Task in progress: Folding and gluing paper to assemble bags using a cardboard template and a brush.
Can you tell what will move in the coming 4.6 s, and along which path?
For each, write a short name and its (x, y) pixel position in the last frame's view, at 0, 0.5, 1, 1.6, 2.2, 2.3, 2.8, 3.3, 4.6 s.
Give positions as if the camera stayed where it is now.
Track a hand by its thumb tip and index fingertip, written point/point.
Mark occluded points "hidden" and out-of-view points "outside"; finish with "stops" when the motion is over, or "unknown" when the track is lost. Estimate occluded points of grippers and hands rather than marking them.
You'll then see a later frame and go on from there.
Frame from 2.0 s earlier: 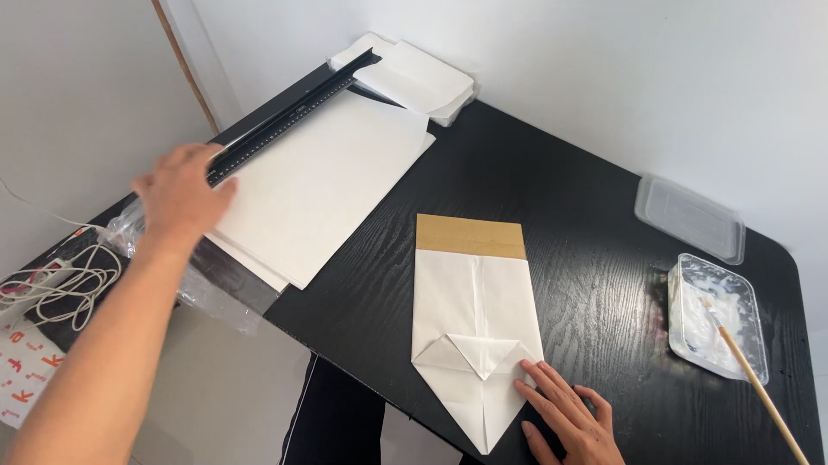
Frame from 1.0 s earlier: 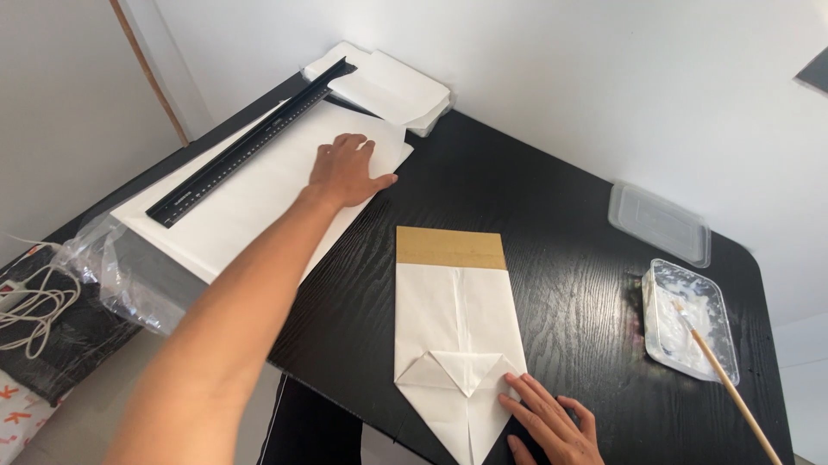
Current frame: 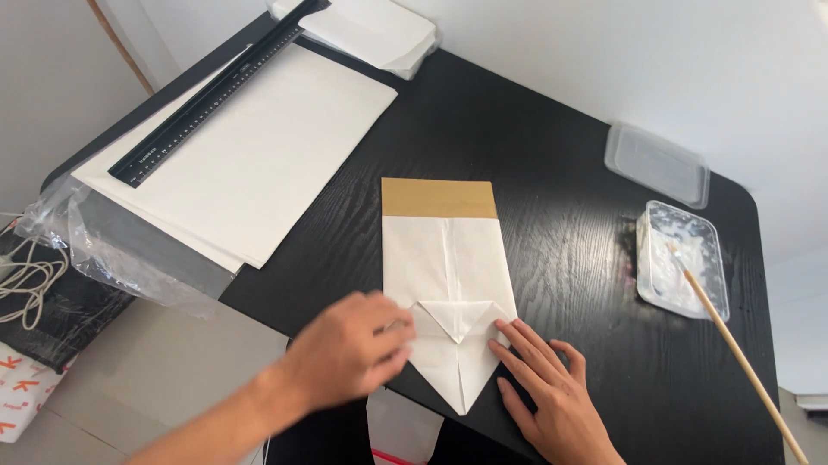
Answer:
white paper bag on cardboard template: (446, 280) (448, 285) (446, 305) (450, 303) (434, 256) (436, 254) (445, 285) (447, 312) (450, 287)
left hand: (409, 350)/(409, 341) (422, 407)/(428, 387) (412, 406)/(409, 407) (415, 406)/(412, 401) (486, 430)/(471, 347) (485, 442)/(472, 349) (442, 414)/(444, 392) (402, 407)/(404, 401) (427, 382)/(446, 368)
right hand: (499, 381)/(488, 342) (484, 417)/(475, 379) (467, 433)/(475, 405) (468, 426)/(472, 424) (440, 427)/(473, 349) (441, 425)/(479, 349) (481, 428)/(508, 363) (470, 428)/(472, 414) (481, 385)/(487, 389)

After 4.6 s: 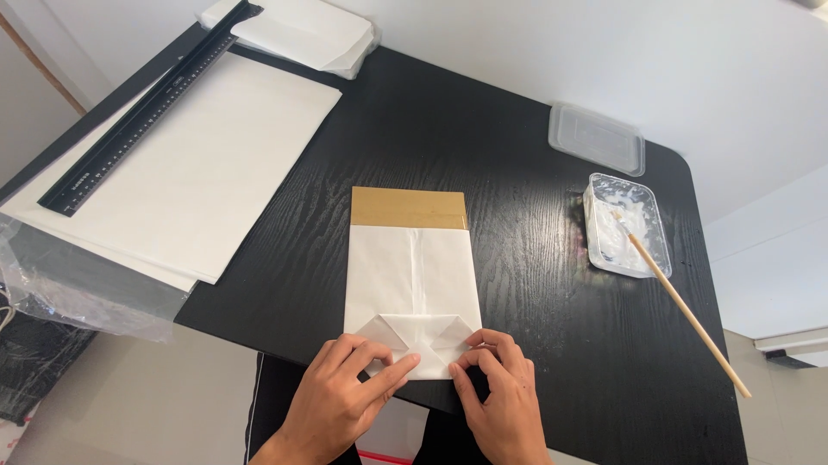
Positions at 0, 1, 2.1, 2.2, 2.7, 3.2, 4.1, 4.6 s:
white paper bag on cardboard template: (413, 279) (412, 273) (402, 260) (402, 259) (400, 259) (398, 259) (414, 239) (416, 237)
long wooden glue brush: (674, 296) (674, 296) (674, 296) (674, 296) (674, 296) (674, 296) (674, 296) (702, 214)
left hand: (399, 374)/(415, 357) (399, 367)/(421, 346) (405, 344)/(420, 307) (406, 342)/(419, 306) (380, 341)/(419, 307) (416, 349)/(419, 307) (404, 327)/(400, 320) (396, 328)/(406, 327)
right hand: (454, 369)/(460, 372) (450, 362)/(457, 365) (400, 403)/(434, 339) (411, 397)/(446, 336) (429, 392)/(457, 334) (419, 396)/(442, 334) (694, 312)/(759, 307) (713, 210)/(710, 220)

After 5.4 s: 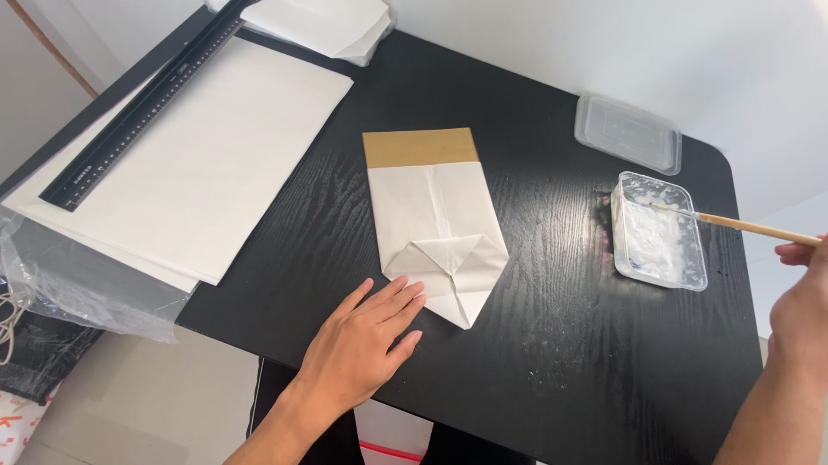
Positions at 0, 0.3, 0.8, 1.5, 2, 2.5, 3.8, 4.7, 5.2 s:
white paper bag on cardboard template: (432, 220) (414, 204) stops
long wooden glue brush: (750, 227) (729, 246) (635, 294) (626, 294) (627, 293) (612, 296) (617, 296) (611, 294) (589, 301)
left hand: (416, 333)/(425, 295) (417, 325)/(418, 281) (416, 325)/(418, 290) (416, 325)/(418, 289) (417, 326)/(417, 289) (416, 325)/(416, 288) (417, 326)/(416, 286) (417, 326)/(413, 285) (414, 324)/(407, 286)
right hand: outside/(801, 246) (827, 258)/(798, 265) (656, 285)/(648, 292) (636, 303)/(624, 297) (635, 297)/(625, 292) (613, 298)/(602, 295) (618, 296)/(608, 292) (610, 295)/(601, 291) (597, 294)/(589, 292)

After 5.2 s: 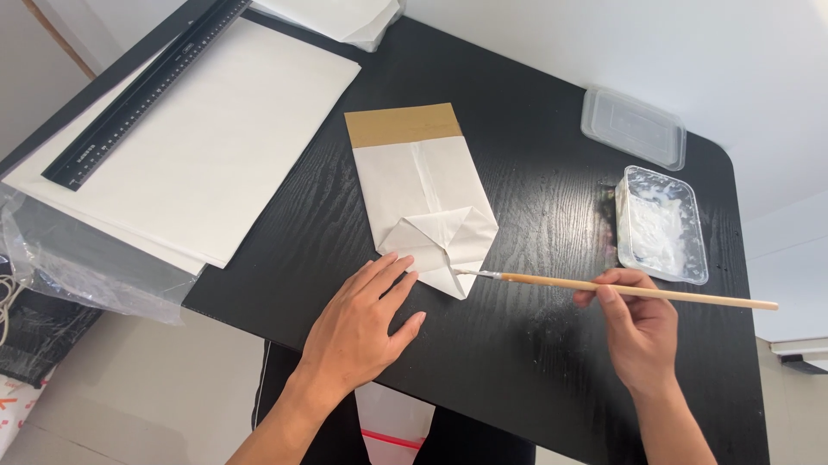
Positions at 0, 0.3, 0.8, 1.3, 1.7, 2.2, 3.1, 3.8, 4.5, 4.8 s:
long wooden glue brush: (613, 289) (587, 293) (587, 292) (595, 297) (591, 297) (593, 299) (591, 300) (586, 305) (604, 311) (619, 310)
right hand: (603, 287)/(595, 284) (570, 291)/(566, 289) (576, 290)/(567, 287) (583, 294)/(575, 290) (581, 295)/(575, 290) (578, 297)/(574, 292) (576, 298)/(571, 294) (570, 303)/(568, 299) (584, 307)/(581, 303) (604, 305)/(599, 301)

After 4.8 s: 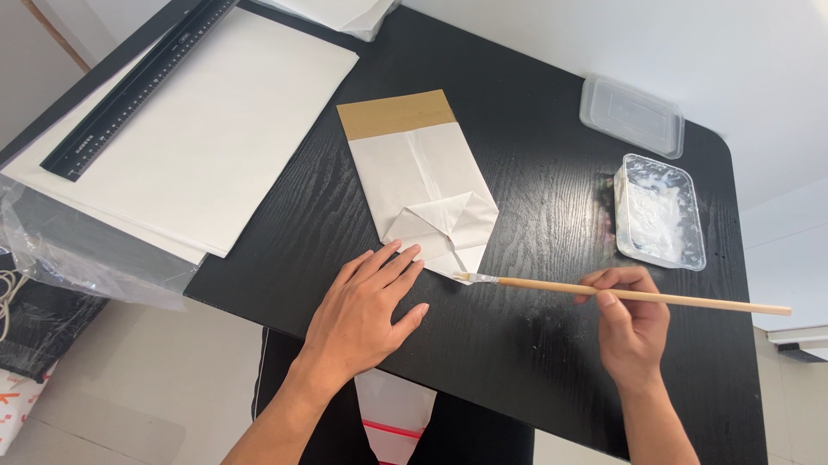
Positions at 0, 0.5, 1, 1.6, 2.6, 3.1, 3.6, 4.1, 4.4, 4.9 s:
long wooden glue brush: (618, 294) (635, 282) (634, 290) (629, 292) (623, 294) (618, 297) (624, 293) (619, 296) stops
right hand: (603, 290)/(598, 286) (631, 276)/(628, 278) (630, 280)/(627, 286) (621, 285)/(618, 287) (614, 289)/(612, 288) (610, 291)/(607, 292) (615, 288)/(612, 286) (611, 293)/(607, 293) (613, 289)/(611, 288) (611, 293)/(607, 295)

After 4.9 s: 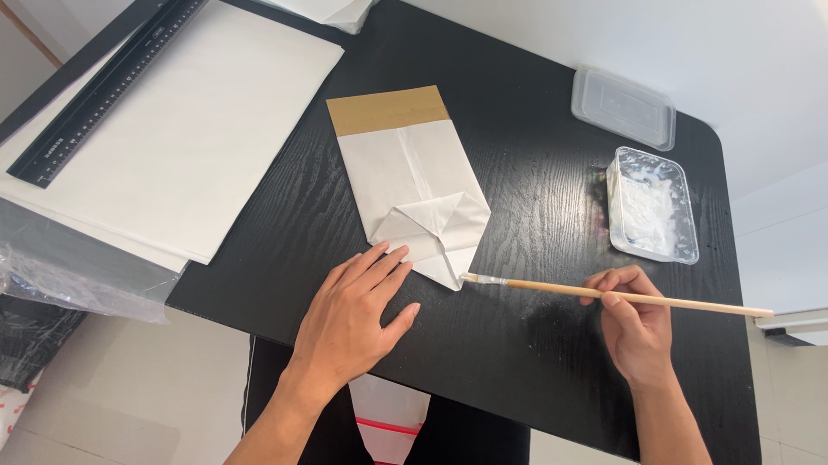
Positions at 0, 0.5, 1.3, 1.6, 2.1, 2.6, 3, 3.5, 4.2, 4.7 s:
white paper bag on cardboard template: (409, 182) (409, 182) (408, 182) (407, 183) (403, 181) (413, 189) (429, 188) stops
long wooden glue brush: (613, 294) (615, 292) (622, 285) (634, 274) (614, 269) (607, 229) (555, 207) (547, 214) (530, 213) (525, 215)
left hand: (416, 304)/(409, 262) (416, 303)/(410, 262) (416, 304)/(410, 262) (416, 305)/(411, 261) (417, 307)/(412, 266) (404, 295)/(408, 268) (398, 289)/(406, 264) stops
right hand: (605, 291)/(602, 293) (605, 288)/(601, 288) (618, 284)/(617, 282) (634, 274)/(626, 267) (584, 269)/(579, 265) (601, 225)/(583, 227) (568, 204)/(553, 199) (561, 212)/(549, 207) (533, 209)/(521, 210) (524, 209)/(512, 214)

